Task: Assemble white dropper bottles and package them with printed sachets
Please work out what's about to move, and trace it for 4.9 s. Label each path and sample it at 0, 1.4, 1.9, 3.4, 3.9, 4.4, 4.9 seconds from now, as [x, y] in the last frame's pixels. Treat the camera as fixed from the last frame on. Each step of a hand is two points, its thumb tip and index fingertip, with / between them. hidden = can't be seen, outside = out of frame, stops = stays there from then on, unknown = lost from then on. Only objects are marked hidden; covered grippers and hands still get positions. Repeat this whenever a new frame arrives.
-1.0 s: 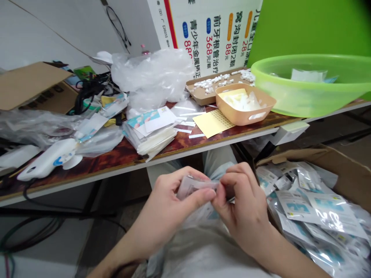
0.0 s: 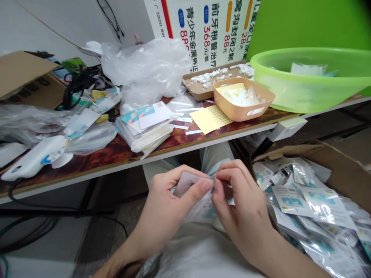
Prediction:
printed sachet in clear bag: [196, 196] [199, 202] [201, 203] [221, 176] [217, 182] [206, 186] [204, 186]
left hand: [214, 181]/[211, 185] [210, 187]/[207, 189] [207, 179]/[203, 192] [221, 188]/[214, 187] [217, 189]/[211, 189] [202, 178]/[193, 191] [202, 181]/[194, 196]
right hand: [221, 182]/[216, 188] [216, 188]/[213, 198] [214, 184]/[218, 201] [232, 155]/[229, 162] [225, 159]/[226, 169] [220, 168]/[225, 161] [213, 184]/[197, 168]

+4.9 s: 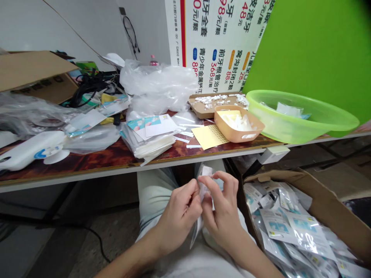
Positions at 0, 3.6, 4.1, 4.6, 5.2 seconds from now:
printed sachet in clear bag: [203, 197] hidden hidden hidden [310, 188]
printed sachet in clear bag: [84, 123] [84, 123] [85, 120] [86, 139] [209, 190]

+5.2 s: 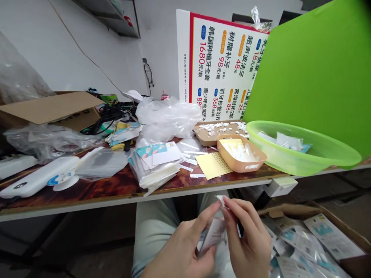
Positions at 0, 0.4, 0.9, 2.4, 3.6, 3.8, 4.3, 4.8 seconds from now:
printed sachet in clear bag: [214, 230] [216, 240] [205, 223] [209, 257] [200, 272] [201, 267] [199, 259] [201, 256]
left hand: [208, 251]/[221, 201] [203, 264]/[224, 212] [198, 227]/[194, 189] [201, 208]/[200, 209] [189, 230]/[187, 225] [189, 227]/[186, 222] [191, 221]/[189, 218] [187, 216]/[191, 213]
right hand: [230, 213]/[221, 202] [234, 220]/[225, 207] [298, 154]/[292, 159] [224, 213]/[219, 205] [211, 235]/[205, 217] [212, 232]/[206, 209] [205, 236]/[201, 215] [204, 237]/[201, 208]

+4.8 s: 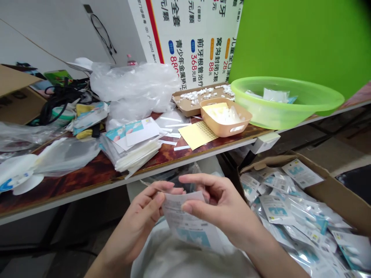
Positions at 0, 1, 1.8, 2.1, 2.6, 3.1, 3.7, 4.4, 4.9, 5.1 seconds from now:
printed sachet in clear bag: [190, 218] [193, 225] [191, 224] [192, 225] [189, 222] [187, 238] [187, 243] [187, 239] [179, 223] [179, 211]
left hand: [166, 191]/[172, 187] [170, 193]/[175, 189] [175, 200]/[174, 199] [176, 204]/[176, 200] [176, 201]/[177, 195] [167, 203]/[173, 198] [163, 213]/[167, 228] [177, 212]/[151, 226] [161, 205]/[134, 215] [166, 207]/[135, 209]
right hand: [179, 210]/[178, 182] [193, 203]/[201, 173] [191, 203]/[189, 190] [196, 200]/[193, 187] [196, 196]/[192, 189] [203, 194]/[197, 189] [213, 206]/[210, 217] [206, 200]/[212, 197] [203, 198]/[203, 209] [205, 193]/[205, 203]

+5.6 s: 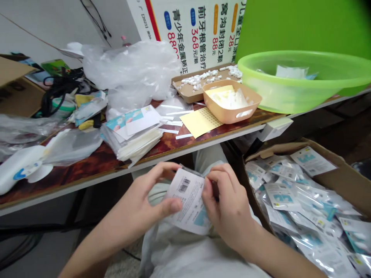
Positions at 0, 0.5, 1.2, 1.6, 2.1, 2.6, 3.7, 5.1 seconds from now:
printed sachet in clear bag: [190, 201] [186, 198] [211, 176] [207, 178] [200, 185] [197, 190] [354, 49] hidden
printed sachet in clear bag: [90, 108] [90, 108] [90, 108] [90, 108] [90, 108] [90, 108] [90, 108] [81, 111]
left hand: [186, 202]/[183, 173] [200, 180]/[198, 184] [174, 184]/[181, 175] [202, 185]/[200, 188] [193, 182]/[187, 193] [195, 194]/[192, 208] [177, 180]/[179, 193] [71, 95]/[63, 86]
right hand: [210, 182]/[206, 189] [205, 186]/[200, 186] [223, 154]/[223, 161] [216, 155]/[217, 162] [205, 181]/[207, 165] [202, 191]/[187, 181] [329, 61]/outside [172, 172]/[154, 165]

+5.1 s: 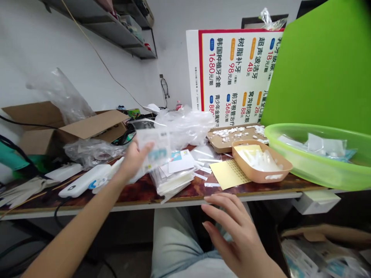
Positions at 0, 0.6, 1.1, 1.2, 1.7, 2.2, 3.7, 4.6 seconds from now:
printed sachet in clear bag: [152, 150] [215, 217] [217, 230] [217, 230] [222, 239] [226, 241] [227, 241] [214, 228]
thin adhesive backing strip: hidden hidden hidden hidden hidden hidden [266, 174] [290, 135]
left hand: [156, 143]/[152, 136] [220, 236]/[212, 193] [220, 244]/[211, 195] [220, 246]/[212, 196] [221, 249]/[221, 203] [224, 252]/[221, 214] [222, 252]/[218, 205] [205, 226]/[186, 189]
right hand: [212, 220]/[202, 210] [223, 209]/[211, 194] [224, 214]/[212, 199] [224, 214]/[212, 200] [225, 212]/[218, 209] [226, 206]/[221, 213] [255, 176]/[250, 179] [292, 133]/[280, 140]

